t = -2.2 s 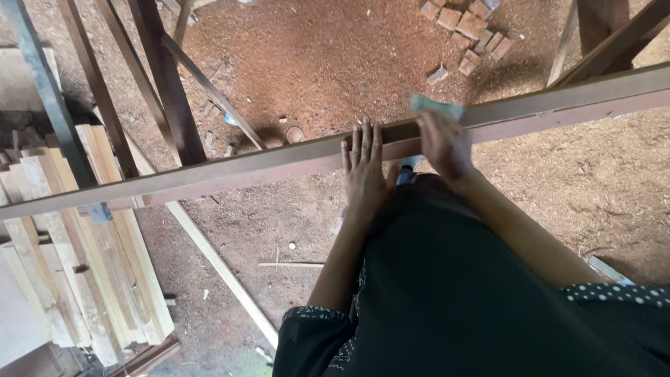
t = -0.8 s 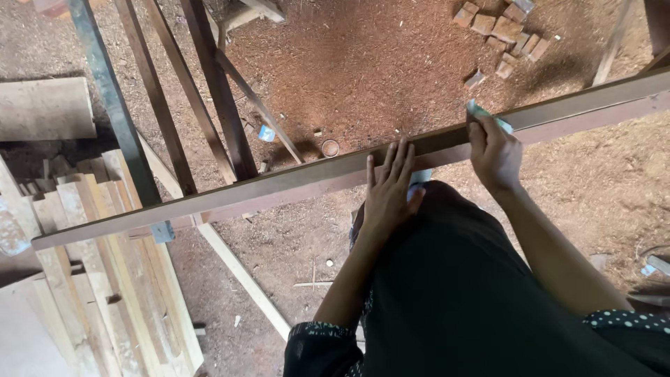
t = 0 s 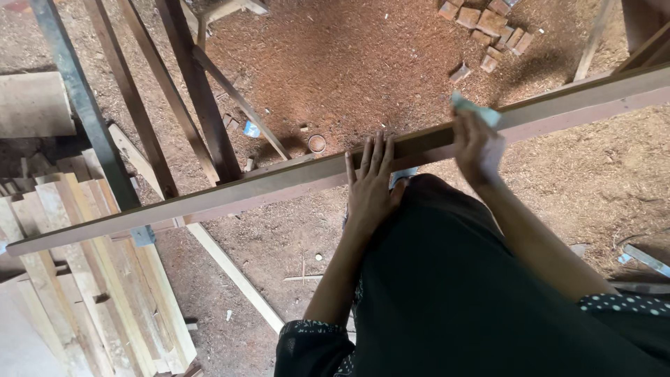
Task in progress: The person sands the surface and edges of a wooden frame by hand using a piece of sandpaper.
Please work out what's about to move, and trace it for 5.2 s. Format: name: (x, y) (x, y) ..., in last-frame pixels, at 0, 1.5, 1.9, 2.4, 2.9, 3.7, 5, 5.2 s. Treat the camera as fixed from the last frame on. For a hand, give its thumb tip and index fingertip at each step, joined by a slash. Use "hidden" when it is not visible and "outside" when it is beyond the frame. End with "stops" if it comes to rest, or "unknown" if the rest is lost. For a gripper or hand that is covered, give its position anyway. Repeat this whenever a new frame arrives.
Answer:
green folded sandpaper: (475, 111) (356, 150) (328, 157) (342, 150) (305, 157) (306, 169) (352, 159) (393, 143)
left hand: (408, 180)/(389, 138) (317, 201)/(289, 169) (299, 203)/(275, 171) (287, 202)/(252, 177) (283, 199)/(246, 176) (286, 216)/(263, 180) (340, 209)/(316, 175) (344, 211)/(315, 178)
right hand: (456, 116)/(454, 112) (355, 176)/(345, 167) (327, 180)/(321, 173) (344, 180)/(334, 168) (311, 186)/(301, 169) (306, 191)/(297, 182) (349, 188)/(344, 171) (382, 173)/(373, 155)

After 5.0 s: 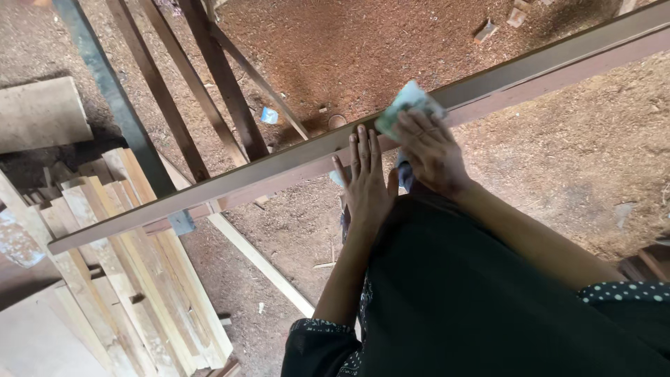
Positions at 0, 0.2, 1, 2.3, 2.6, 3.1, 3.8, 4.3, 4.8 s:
green folded sandpaper: (409, 110) (457, 86) (396, 104) (291, 143) (257, 160) (262, 160) (216, 181) (170, 190) (163, 190)
left hand: (398, 168)/(370, 132) (403, 170)/(371, 136) (331, 184)/(309, 150) (291, 193)/(254, 166) (258, 201)/(222, 176) (234, 218)/(204, 190) (214, 230)/(180, 202) (161, 231)/(125, 209) (146, 236)/(111, 216)
right hand: (407, 144)/(401, 124) (444, 122)/(434, 103) (384, 128)/(381, 114) (296, 176)/(284, 158) (259, 189)/(247, 171) (255, 183)/(253, 175) (227, 211)/(217, 195) (178, 215)/(165, 198) (163, 214)/(151, 192)

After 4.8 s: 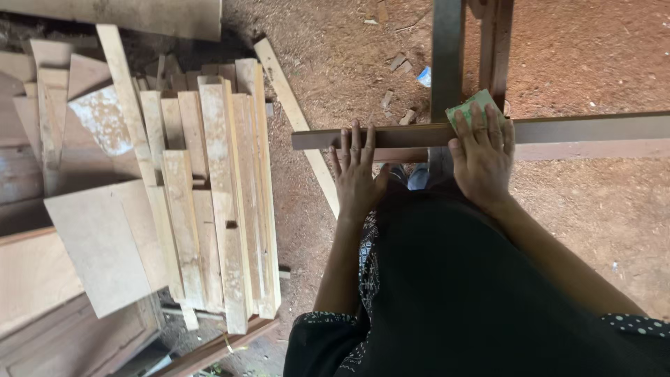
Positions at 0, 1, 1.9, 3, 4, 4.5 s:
green folded sandpaper: (474, 114) (336, 136) (416, 117) (513, 123) (623, 115) (555, 116)
left hand: (391, 164)/(370, 127) (330, 163)/(310, 126) (361, 161)/(353, 122) (423, 174)/(410, 132) (473, 168)/(482, 124) (473, 163)/(459, 120)
right hand: (447, 144)/(453, 111) (341, 162)/(333, 134) (389, 153)/(392, 133) (488, 141)/(487, 119) (597, 125)/(613, 105) (545, 127)/(536, 110)

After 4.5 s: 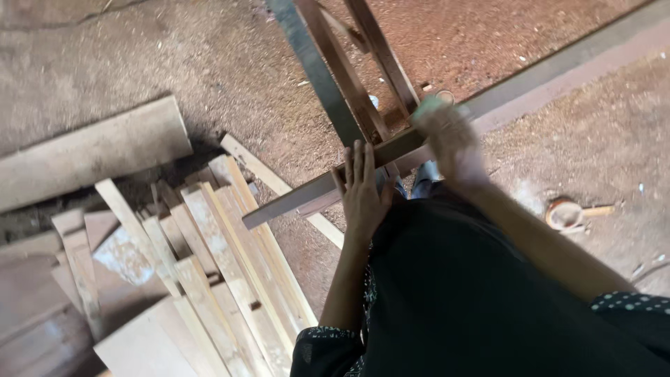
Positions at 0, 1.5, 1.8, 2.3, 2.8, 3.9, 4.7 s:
green folded sandpaper: (434, 112) (311, 181) (323, 175) (429, 128) (430, 135) (524, 72) (605, 18)
left hand: (395, 174)/(366, 145) (294, 218)/(268, 196) (315, 212)/(288, 184) (339, 211)/(317, 177) (377, 200)/(357, 163) (426, 187)/(407, 150) (494, 133)/(471, 93)
right hand: (431, 124)/(417, 114) (320, 209)/(304, 189) (330, 204)/(317, 181) (417, 161)/(416, 136) (432, 156)/(430, 133) (504, 107)/(508, 82) (610, 24)/(605, 30)

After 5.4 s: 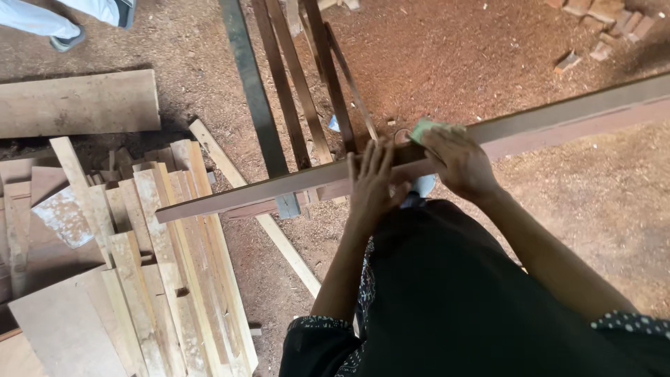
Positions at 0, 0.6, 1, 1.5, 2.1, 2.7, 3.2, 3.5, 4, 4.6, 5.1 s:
green folded sandpaper: (428, 131) (546, 108) (611, 97) (667, 59) (549, 97) outside outside outside outside outside outside
left hand: (410, 185)/(391, 142) (435, 176)/(417, 136) (494, 169)/(473, 124) (493, 168)/(485, 124) (513, 163)/(503, 113) (600, 135)/(593, 83) (606, 132)/(599, 81) (613, 124)/(599, 75) (616, 121)/(610, 70) (663, 119)/(660, 62) outside
right hand: (432, 150)/(429, 138) (531, 127)/(535, 109) (583, 129)/(579, 108) (631, 84)/(630, 70) (556, 109)/(546, 95) outside outside outside outside outside outside

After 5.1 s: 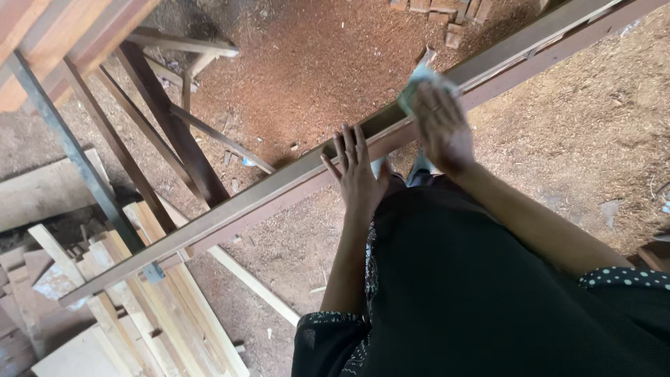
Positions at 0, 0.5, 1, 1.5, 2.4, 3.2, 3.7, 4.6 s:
green folded sandpaper: (426, 90) (403, 99) (445, 64) (391, 123) (415, 97) outside (478, 54) outside
left hand: (385, 159)/(355, 126) (380, 159)/(357, 125) (380, 159)/(356, 121) (379, 160)/(357, 120) (398, 137)/(373, 106) (455, 117)/(413, 82) (460, 116)/(428, 76) (485, 106)/(463, 53)
right hand: (414, 121)/(408, 99) (413, 118)/(409, 98) (435, 72)/(448, 62) (399, 140)/(395, 121) (413, 129)/(408, 108) (518, 25)/(523, 5) (475, 88)/(464, 62) (558, 26)/(552, 7)

